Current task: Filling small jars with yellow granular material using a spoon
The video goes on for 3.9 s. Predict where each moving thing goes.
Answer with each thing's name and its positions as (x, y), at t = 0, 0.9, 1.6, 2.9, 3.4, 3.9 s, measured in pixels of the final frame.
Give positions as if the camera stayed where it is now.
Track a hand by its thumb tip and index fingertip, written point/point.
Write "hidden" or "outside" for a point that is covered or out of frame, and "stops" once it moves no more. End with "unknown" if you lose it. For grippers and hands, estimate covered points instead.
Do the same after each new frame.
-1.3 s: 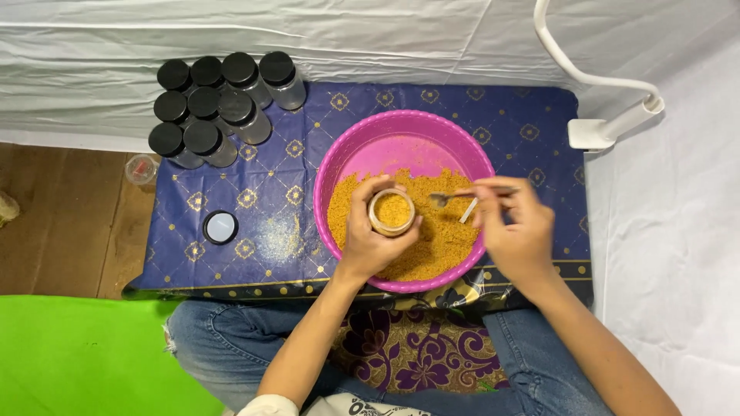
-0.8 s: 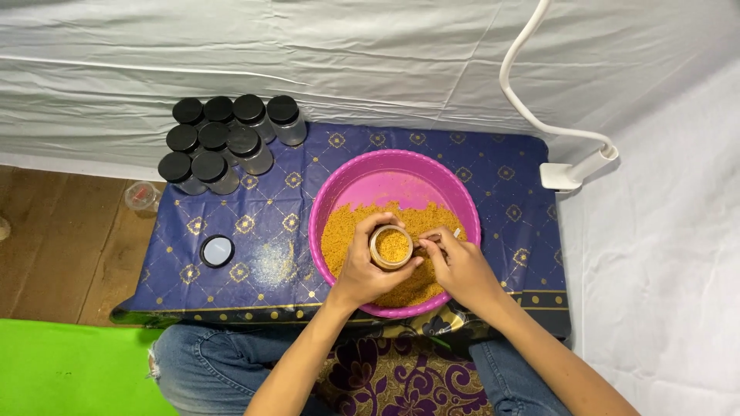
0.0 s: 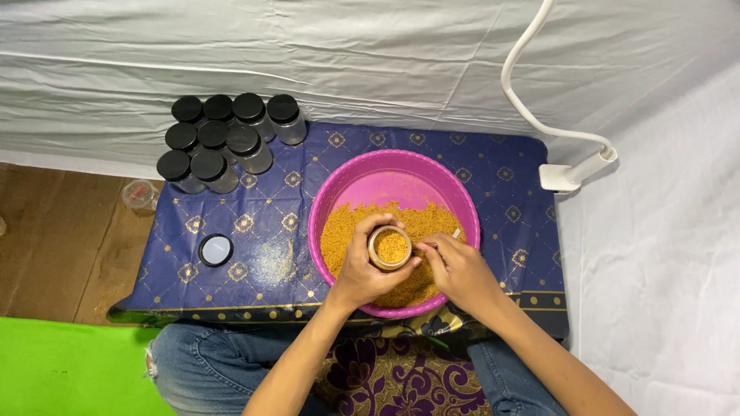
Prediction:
small open jar of yellow granules: (390, 248) (389, 249) (385, 247) (372, 233) (371, 239) (373, 240)
metal spoon: (420, 247) (420, 245) (418, 253) (410, 242) stops
left hand: (417, 265)/(392, 216) (418, 262)/(399, 221) (416, 261)/(393, 219) (401, 243)/(373, 207) (398, 247)/(371, 212) (400, 249)/(376, 214)
right hand: (423, 245)/(416, 248) (427, 244)/(419, 247) (423, 249)/(418, 252) (415, 243)/(405, 242) stops

